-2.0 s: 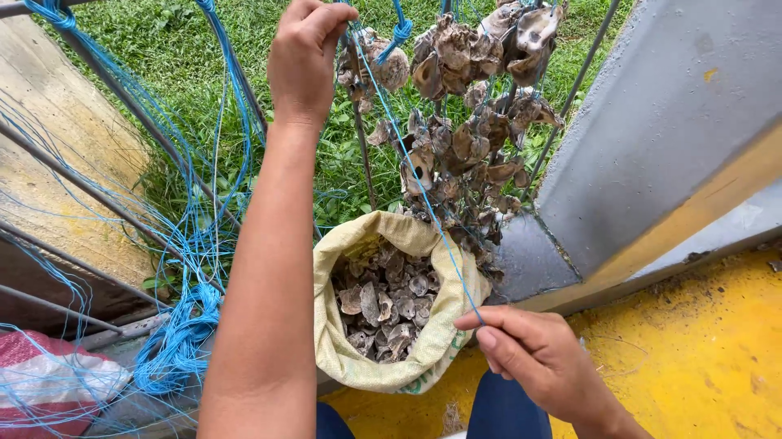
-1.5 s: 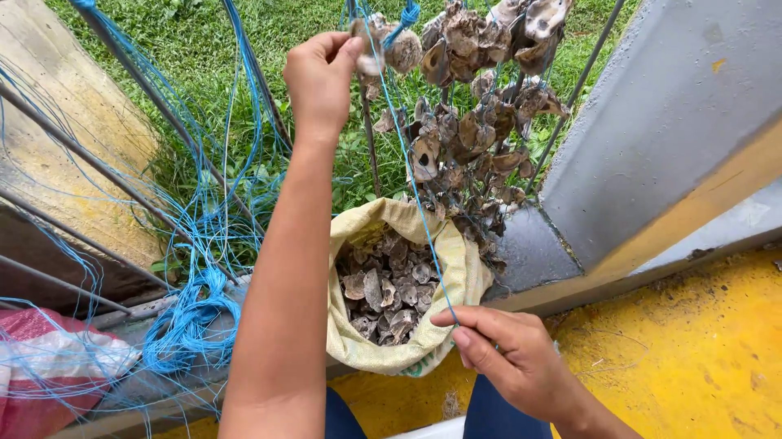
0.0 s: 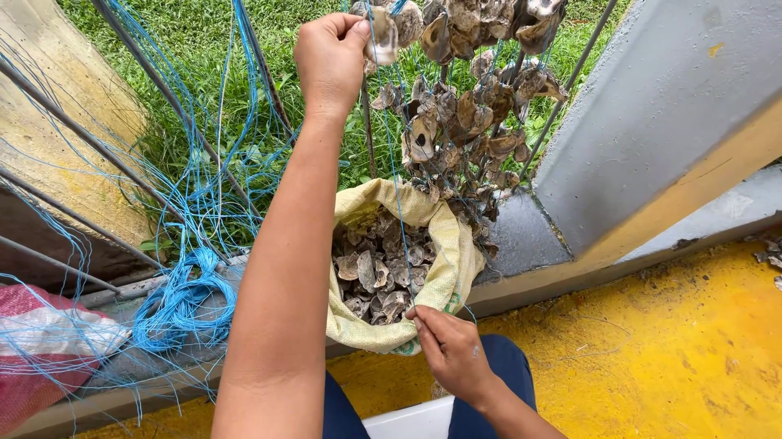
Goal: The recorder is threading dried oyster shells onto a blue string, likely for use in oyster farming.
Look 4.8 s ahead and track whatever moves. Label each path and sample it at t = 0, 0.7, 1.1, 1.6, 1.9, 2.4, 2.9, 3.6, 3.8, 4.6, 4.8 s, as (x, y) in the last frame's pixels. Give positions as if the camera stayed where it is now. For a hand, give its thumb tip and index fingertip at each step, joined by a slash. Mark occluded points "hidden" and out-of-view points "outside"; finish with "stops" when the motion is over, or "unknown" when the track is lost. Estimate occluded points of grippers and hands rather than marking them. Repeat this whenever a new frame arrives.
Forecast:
blue string: (398, 195) (400, 237) (447, 300) (398, 295) (400, 269) (412, 269) (405, 274) (418, 296) (408, 286) (367, 263) (372, 273)
brown and white oyster shell: (381, 37) (364, 56) stops
left hand: (365, 21)/(369, 26) (352, 59)/(346, 48) (405, 336)/(411, 336) (386, 300)/(380, 298) (376, 271)/(371, 278) (394, 299)/(398, 295) (372, 303)/(374, 297) (380, 271)/(375, 270) (381, 272)/(378, 267) (376, 276)/(375, 267) (368, 275)/(378, 265)
right hand: (418, 322)/(411, 312) (413, 314)/(408, 304) (472, 247)/(465, 244) (415, 292)/(401, 270) (425, 279)/(427, 272) (432, 283)/(430, 275) (426, 286)/(425, 280) (414, 295)/(417, 289) (413, 294)/(415, 286) (396, 282)/(391, 266) (380, 290)/(388, 268)

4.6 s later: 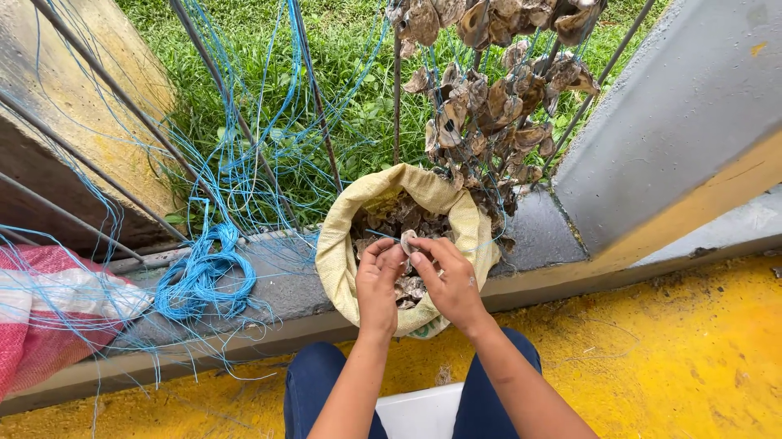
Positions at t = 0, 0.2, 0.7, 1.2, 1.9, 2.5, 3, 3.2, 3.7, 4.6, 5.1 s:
blue string: (389, 237) (393, 248) (390, 257) (364, 270) (394, 237) (404, 140) (421, 96) (416, 83) (428, 89) (465, 115) (478, 155)
small round oyster shell: (408, 241) (405, 246) (420, 232) (434, 166) (410, 132) (412, 134) (426, 110) hidden hidden hidden (407, 125)
left hand: (396, 252)/(395, 244) (388, 250)/(397, 242) (331, 263)/(336, 260) (243, 324)/(257, 313) (260, 311)/(280, 304) (400, 149)/(398, 137) (418, 91)/(417, 85) (410, 91)/(412, 94) (420, 90)/(417, 92) (427, 93)/(428, 84) (406, 104)/(410, 90)
right hand: (416, 256)/(412, 242) (400, 263)/(409, 243) (423, 238)/(421, 225) (439, 164)/(441, 152) (415, 116)/(414, 107) (412, 114)/(414, 113) (416, 112)/(425, 108) (418, 104)/(422, 98) (428, 91)/(441, 81) (510, 134)/(501, 132) (643, 198)/(619, 215)

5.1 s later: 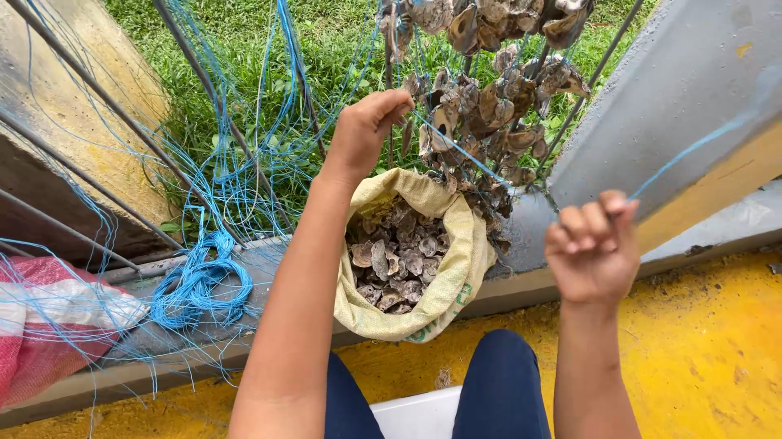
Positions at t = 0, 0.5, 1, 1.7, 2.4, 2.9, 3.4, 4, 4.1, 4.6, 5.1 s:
blue string: (477, 162) (513, 222) (435, 234) (427, 232) (435, 239) (432, 221) (410, 238) (410, 267) stops
small round oyster shell: (406, 132) (412, 129) (430, 140) (426, 147) (394, 125) stops
left hand: (404, 111)/(408, 97) (408, 115)/(419, 102) (416, 114)/(422, 115) (419, 123)/(421, 121) (398, 155)/(397, 148) (420, 271)/(421, 265) (388, 271)/(384, 270) (371, 265)/(367, 262) (359, 249)/(363, 244) (364, 253)/(362, 241) (373, 259)/(385, 245)
right hand: (642, 205)/(618, 223) (508, 292)/(498, 305) (466, 302)/(460, 312) (447, 312)/(441, 319) (458, 303)/(452, 313) (432, 253)/(426, 233) (425, 259)/(418, 256) (423, 278)/(424, 274) stops

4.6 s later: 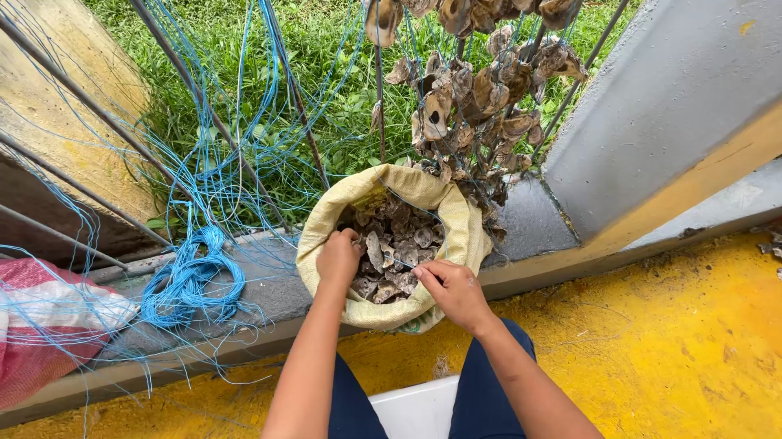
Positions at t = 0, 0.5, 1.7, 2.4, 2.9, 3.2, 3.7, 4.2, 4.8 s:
blue string: (406, 262) (403, 262) (403, 240) (398, 259) (402, 261) (382, 234) (392, 248) (396, 206) (374, 275)
long white oyster shell: hidden hidden (387, 249) (390, 245) (386, 255) (390, 262) (402, 260) (414, 237) (385, 231)
left hand: (356, 247)/(353, 235) (365, 253)/(378, 238) (377, 249)/(377, 233) (375, 241)/(385, 235) (367, 239)/(386, 236) (378, 242)/(393, 242) (384, 259)/(385, 253) (393, 337)/(407, 345) (411, 387)/(420, 399)
right hand: (419, 272)/(418, 269) (420, 274)/(419, 272) (416, 257)/(409, 250) (398, 268)/(398, 255) (400, 266)/(400, 256) (400, 261)/(403, 251) (403, 250)/(406, 247) (410, 232)/(410, 231) (376, 216)/(375, 193)

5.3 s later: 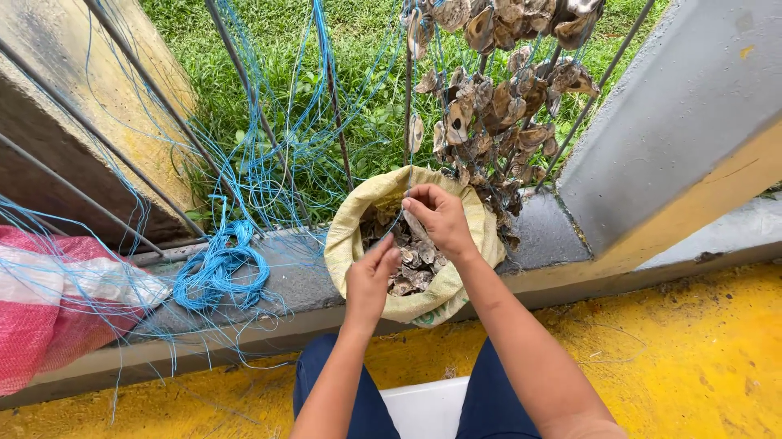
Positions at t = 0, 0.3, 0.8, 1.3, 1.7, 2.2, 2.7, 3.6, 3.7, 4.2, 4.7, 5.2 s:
blue string: (397, 219) (402, 204) (426, 179) (430, 178) (424, 176) (439, 181) (450, 194) (448, 225) (443, 225) (440, 236) (444, 243) (439, 238)
long white oyster shell: (414, 223) (419, 226) (429, 203) (427, 202) (423, 197) (439, 193) (447, 214) (447, 216) (444, 216) (439, 214) (438, 219) (433, 229)
left hand: (399, 253)/(397, 238) (386, 207)/(389, 201) (424, 181)/(424, 174) (422, 190)/(422, 184) (418, 170)/(414, 173) (426, 190)/(430, 180) (440, 197)/(445, 182) (438, 219)/(444, 199) (440, 219)/(447, 203) (435, 205)/(434, 198) (420, 229)/(420, 201) (437, 215)/(438, 205)
right hand: (406, 202)/(407, 197) (412, 201)/(413, 197) (425, 198)/(431, 193) (436, 186)/(437, 184) (431, 188)/(433, 176) (442, 190)/(440, 194) (452, 214)/(460, 211) (453, 254)/(440, 257) (450, 259)/(437, 261) (447, 263)/(433, 264) (447, 271)/(433, 275) (443, 276)/(430, 279)

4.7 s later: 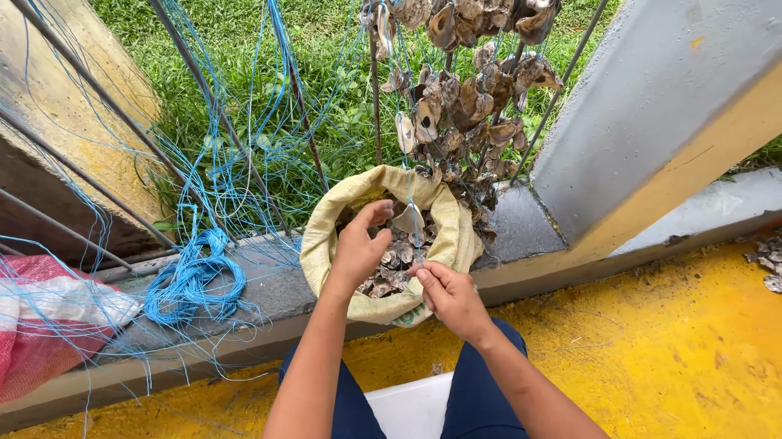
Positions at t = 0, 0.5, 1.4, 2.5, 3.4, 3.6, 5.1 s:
blue string: (415, 244) (410, 239) (413, 254) (443, 246) (416, 221) (395, 249) (389, 238)
long white oyster shell: (408, 221) (402, 231) (404, 233) (416, 191) stops
left hand: (391, 231)/(390, 203) (406, 217)/(407, 207) (405, 215)/(404, 207) (403, 276)/(406, 274) (358, 220)/(363, 210) (366, 227)/(369, 205) (361, 248)/(370, 245)
right hand: (420, 272)/(407, 276) (415, 278)/(403, 281) (417, 294)/(411, 289) (457, 245)/(443, 247) (402, 252)/(401, 247) stops

